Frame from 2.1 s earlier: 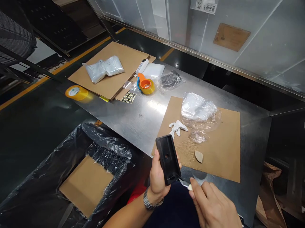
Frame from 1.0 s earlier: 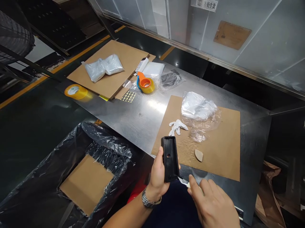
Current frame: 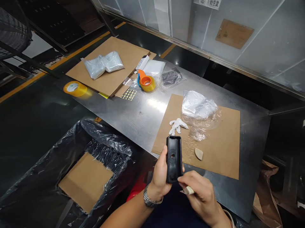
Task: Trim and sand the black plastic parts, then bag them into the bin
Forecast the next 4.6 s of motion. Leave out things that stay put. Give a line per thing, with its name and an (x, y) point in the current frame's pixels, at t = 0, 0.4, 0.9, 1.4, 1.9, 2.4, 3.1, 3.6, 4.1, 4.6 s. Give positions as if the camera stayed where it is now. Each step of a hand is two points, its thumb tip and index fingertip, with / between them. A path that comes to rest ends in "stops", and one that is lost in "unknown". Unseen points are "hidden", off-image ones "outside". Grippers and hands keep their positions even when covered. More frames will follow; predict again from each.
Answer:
black plastic housing: (174, 159) (173, 159) (174, 161) (169, 156) (164, 156) (164, 156) (159, 155) (153, 159) (151, 162) (156, 159)
silver utility knife: (189, 190) (202, 180) (195, 177) (185, 195) (179, 198) (180, 197) (178, 196) (175, 192) (172, 193) (177, 192)
left hand: (167, 146)/(181, 153) (165, 147)/(180, 146) (167, 148)/(181, 160) (160, 145)/(175, 147) (156, 146)/(171, 152) (155, 147)/(171, 153) (147, 151)/(166, 148) (139, 159)/(153, 143) (133, 170)/(148, 147) (142, 160)/(158, 146)
right hand: (183, 185)/(177, 181) (189, 176)/(186, 183) (185, 177)/(187, 187) (184, 190)/(183, 203) (176, 192)/(178, 206) (177, 194)/(178, 206) (175, 188)/(175, 204) (183, 197)/(177, 182) (185, 201)/(176, 183) (187, 199)/(178, 182)

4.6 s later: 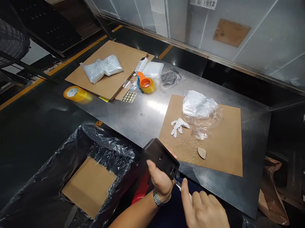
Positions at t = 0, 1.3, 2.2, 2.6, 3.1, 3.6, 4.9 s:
black plastic housing: (161, 159) (167, 158) (176, 155) (188, 164) (195, 171) (194, 176) (193, 172)
silver utility knife: (183, 191) (184, 195) (215, 165) (211, 163) stops
left hand: (148, 161)/(162, 146) (156, 152)/(172, 151) (170, 145)/(181, 143) (185, 151)/(198, 157) (192, 157)/(196, 164) (190, 160)/(204, 175) (187, 160)/(196, 169)
right hand: (195, 198)/(185, 181) (180, 193)/(180, 209) (214, 158)/(212, 158) (212, 156)/(210, 153) (191, 179)/(188, 180) (209, 150)/(205, 146) (201, 155)/(196, 151)

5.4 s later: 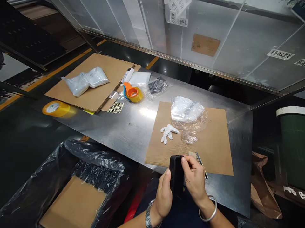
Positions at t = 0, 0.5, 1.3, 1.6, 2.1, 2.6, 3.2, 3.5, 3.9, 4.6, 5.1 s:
black plastic housing: (177, 175) (174, 175) (174, 168) (171, 153) (173, 152) (173, 152) (173, 152) (173, 152) (173, 152) (174, 157) (170, 158)
small clear plastic bag: hidden hidden hidden hidden (191, 124) (181, 133) (172, 148) (172, 145) (167, 147) (160, 141) (159, 143)
left hand: (169, 172)/(172, 169) (167, 164)/(176, 165) (168, 158)/(179, 165) (171, 148)/(172, 151) (171, 148)/(169, 144) (179, 130)/(182, 130) (167, 141)/(172, 140) (165, 144)/(165, 142) (162, 149)/(163, 150) (163, 148)/(163, 148) (163, 152)/(164, 150)
right hand: (183, 159)/(181, 165) (178, 165)/(176, 159) (180, 146)/(179, 156) (187, 127)/(188, 125) (188, 116)/(189, 113) (177, 138)/(174, 138) (182, 145)/(183, 149) (176, 147)/(179, 150) (168, 150)/(170, 152) (176, 161)/(176, 160) (172, 161)/(172, 163)

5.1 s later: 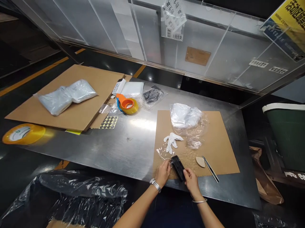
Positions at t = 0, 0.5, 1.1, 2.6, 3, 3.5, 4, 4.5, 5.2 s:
black plastic housing: (179, 168) (188, 167) outside hidden hidden hidden hidden hidden hidden
black plastic housing: hidden outside outside outside outside (223, 190) (191, 188) (186, 196) (183, 195)
beige wedge-shaped sanding pad: (201, 161) (201, 161) (201, 161) (201, 161) (201, 161) (201, 161) (199, 171) (197, 192) outside
small clear plastic bag: (165, 153) (184, 159) outside hidden hidden hidden hidden hidden hidden
left hand: (172, 163)/(172, 160) (188, 175)/(192, 176) outside unknown
right hand: (182, 170)/(182, 172) (194, 172)/(192, 166) outside/(266, 224) outside outside (250, 194)/(221, 192) (196, 164)/(194, 158) (207, 210)/(196, 200) outside/(205, 227)

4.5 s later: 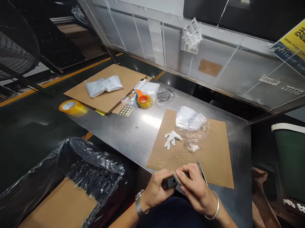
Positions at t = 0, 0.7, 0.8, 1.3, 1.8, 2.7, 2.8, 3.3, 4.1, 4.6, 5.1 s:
black plastic housing: (169, 183) (167, 182) (167, 184) (169, 194) (167, 184) (170, 183) (172, 183) (173, 193) (173, 198) (175, 195) (177, 196)
silver utility knife: (202, 173) (202, 173) (202, 173) (202, 173) (202, 173) (202, 173) (202, 173) (202, 173) (202, 173) (202, 173) (199, 167)
beige wedge-shaped sanding pad: (178, 179) (172, 206) (174, 198) (169, 182) (167, 208) (186, 168) (186, 164) stops
left hand: (176, 185)/(179, 182) (165, 160)/(177, 170) (167, 163)/(179, 172) (170, 173)/(180, 168) (167, 167)/(173, 172) (169, 170)/(166, 155) (173, 174)/(168, 156) (178, 187)/(179, 174) (179, 192)/(182, 181) (181, 190)/(183, 180) (180, 176)/(183, 178)
right hand: (181, 191)/(171, 174) (177, 220)/(173, 199) (179, 210)/(176, 192) (173, 193)/(167, 180) (168, 226)/(155, 211) (186, 171)/(184, 163) (186, 164)/(185, 158) (184, 185)/(179, 176) (184, 192)/(180, 185) (185, 188)/(185, 184) (197, 163)/(196, 163)

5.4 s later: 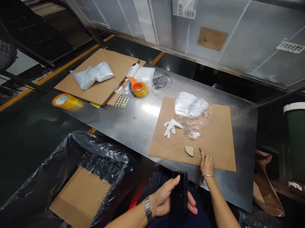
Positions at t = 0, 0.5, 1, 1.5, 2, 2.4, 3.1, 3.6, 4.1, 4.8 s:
black plastic housing: (179, 195) (168, 160) (162, 160) (163, 152) (165, 150) (167, 151) (168, 156) (170, 158) (171, 160) (168, 160)
silver utility knife: (202, 156) (201, 168) (185, 184) (188, 175) (186, 174) (186, 174) (192, 175) (188, 186) (174, 201) (200, 154)
left hand: (178, 172)/(190, 182) (160, 146)/(175, 153) (152, 144)/(167, 146) (155, 138)/(168, 142) (158, 135)/(171, 140) (159, 136)/(173, 140) (162, 138)/(176, 144) (164, 142)/(176, 147) (163, 144)/(176, 151) (161, 146)/(173, 151)
right hand: (202, 154)/(204, 152) (202, 170)/(197, 169) (189, 188)/(184, 173) (190, 181)/(187, 168) (188, 179)/(187, 168) (187, 180)/(186, 169) (193, 180)/(189, 169) (178, 185)/(173, 180) (171, 188)/(164, 180) (196, 150)/(198, 150)

